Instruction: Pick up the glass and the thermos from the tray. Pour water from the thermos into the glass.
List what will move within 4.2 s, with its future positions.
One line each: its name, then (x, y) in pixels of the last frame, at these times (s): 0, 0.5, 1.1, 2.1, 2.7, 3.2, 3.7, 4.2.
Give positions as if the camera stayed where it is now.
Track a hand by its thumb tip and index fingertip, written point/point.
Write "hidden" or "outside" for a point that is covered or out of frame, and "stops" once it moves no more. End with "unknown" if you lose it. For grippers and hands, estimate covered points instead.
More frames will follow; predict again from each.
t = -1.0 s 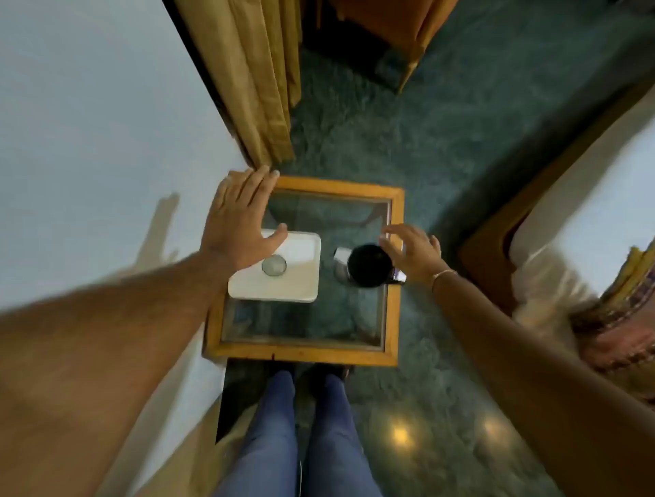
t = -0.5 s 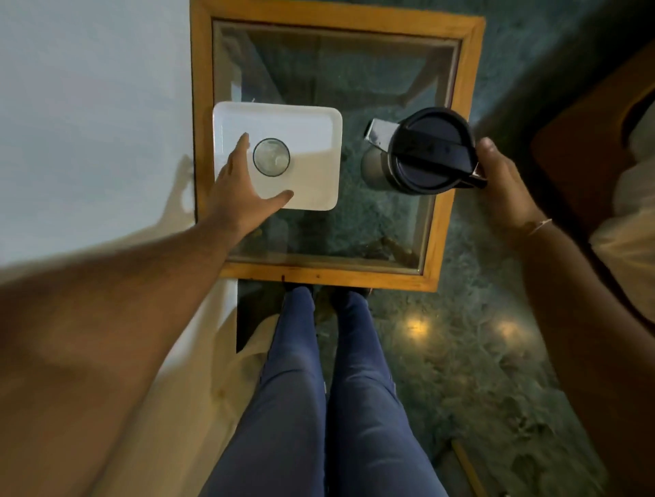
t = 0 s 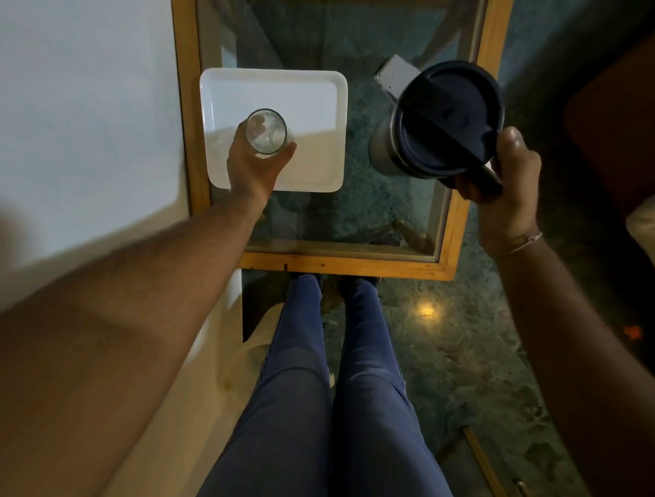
clear drinking glass: (267, 132) (257, 109) hidden hidden hidden hidden hidden hidden
steel thermos with black lid: (432, 127) (432, 67) hidden hidden hidden hidden hidden hidden
left hand: (296, 138)/(262, 119) (300, 135)/(261, 92) unknown
right hand: (495, 127)/(461, 183) (604, 4)/(512, 142) unknown

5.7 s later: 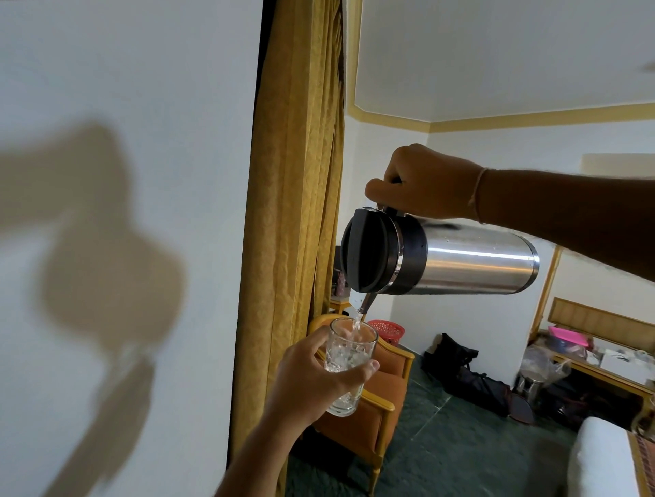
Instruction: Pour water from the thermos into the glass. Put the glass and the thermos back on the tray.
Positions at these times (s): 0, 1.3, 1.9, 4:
clear drinking glass: (348, 367) (345, 367) (337, 391) outside
steel thermos with black lid: (438, 256) (430, 278) (412, 355) outside
left hand: (377, 364)/(354, 339) (372, 367)/(352, 339) (363, 396)/(345, 365) outside
right hand: (367, 185)/(409, 201) (360, 206)/(404, 227) (425, 246)/(429, 295) outside

